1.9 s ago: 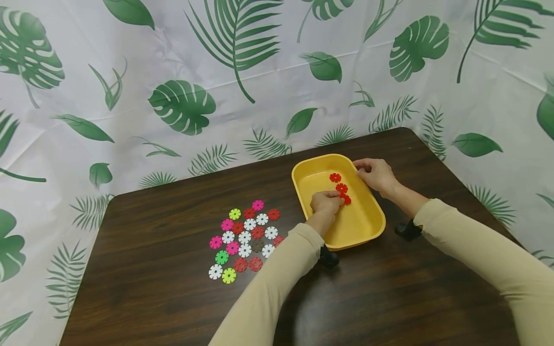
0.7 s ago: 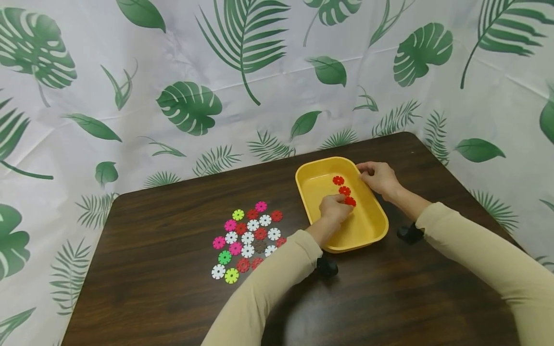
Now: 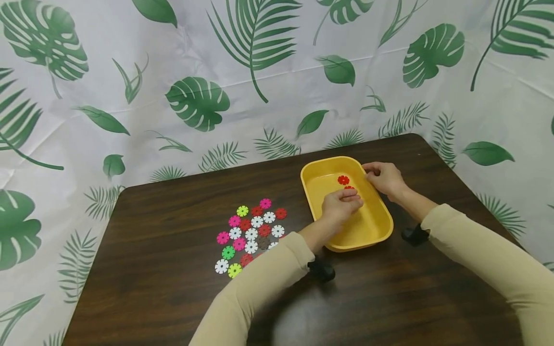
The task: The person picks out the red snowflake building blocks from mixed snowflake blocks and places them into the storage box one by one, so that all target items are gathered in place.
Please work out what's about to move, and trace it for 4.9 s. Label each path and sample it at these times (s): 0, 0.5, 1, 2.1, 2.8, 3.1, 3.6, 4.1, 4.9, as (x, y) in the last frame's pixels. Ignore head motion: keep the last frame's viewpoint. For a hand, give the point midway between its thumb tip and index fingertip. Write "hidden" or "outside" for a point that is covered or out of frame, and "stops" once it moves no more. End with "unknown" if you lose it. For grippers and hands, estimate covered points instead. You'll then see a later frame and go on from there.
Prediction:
left hand: (363, 197) (337, 188) (292, 192) (252, 204) (245, 213) (244, 216) (244, 218) (247, 221) (248, 224)

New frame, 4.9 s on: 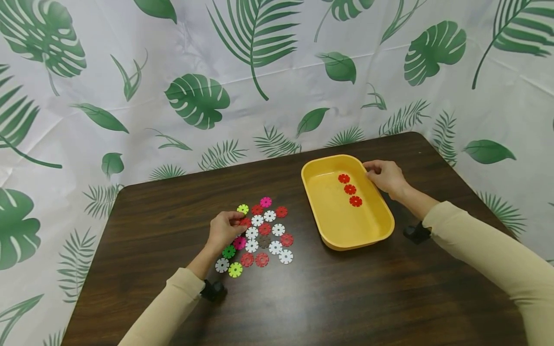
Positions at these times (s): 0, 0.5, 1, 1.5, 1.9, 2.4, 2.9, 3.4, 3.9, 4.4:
red snowflake block: (246, 223) (246, 223) (246, 223) (246, 223) (246, 223) (247, 223) (248, 221) (256, 210) (286, 200) (319, 196)
left hand: (248, 223) (249, 223) (250, 223) (250, 223) (251, 223) (251, 222) (250, 219) (258, 209) (287, 198) (320, 194)

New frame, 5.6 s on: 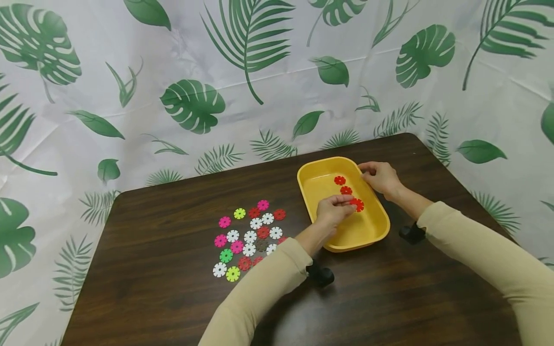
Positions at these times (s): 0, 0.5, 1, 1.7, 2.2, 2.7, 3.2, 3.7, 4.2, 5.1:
left hand: (357, 202) (357, 206) (356, 210) (357, 212) (357, 212) (352, 206) (343, 199) (291, 204) (254, 233) (246, 258)

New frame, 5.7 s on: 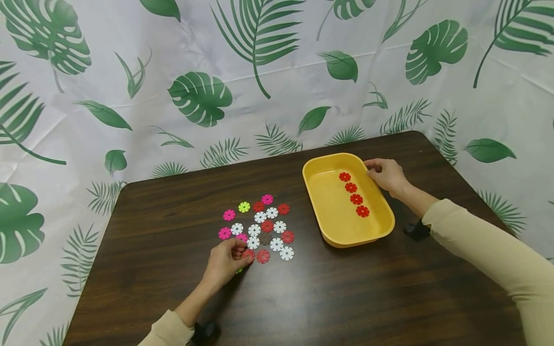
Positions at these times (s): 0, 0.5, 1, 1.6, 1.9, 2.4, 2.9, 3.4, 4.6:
red snowflake block: (248, 257) (248, 257) (249, 255) (248, 254) (249, 252) (262, 230) (280, 216) (303, 207) (364, 212)
left hand: (253, 254) (254, 256) (255, 256) (254, 255) (254, 251) (264, 229) (282, 216) (307, 205) (364, 209)

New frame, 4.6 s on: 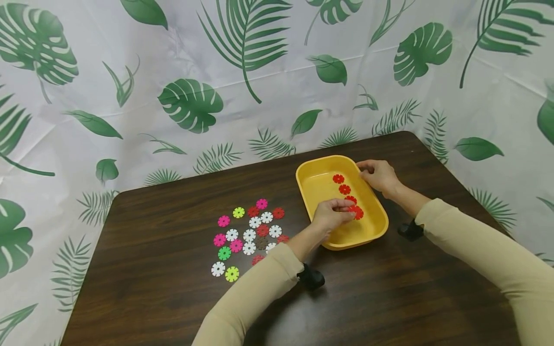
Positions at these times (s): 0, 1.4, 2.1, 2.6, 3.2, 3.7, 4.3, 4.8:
red snowflake block: (357, 213) (362, 225) stops
left hand: (357, 210) (365, 224) (366, 223) (367, 219) (357, 205) (296, 203) (261, 218) (255, 215)

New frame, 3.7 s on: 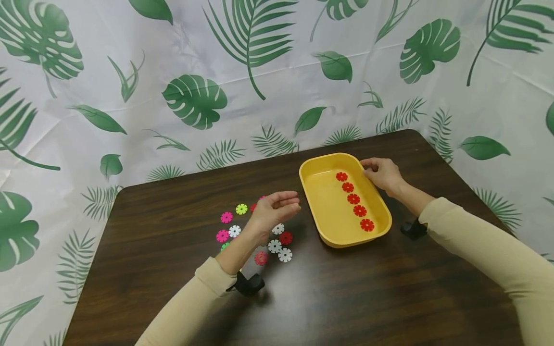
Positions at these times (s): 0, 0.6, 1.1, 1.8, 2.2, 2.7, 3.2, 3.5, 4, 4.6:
left hand: (300, 201) (264, 215) (258, 212) (256, 204) (257, 204) (259, 206) stops

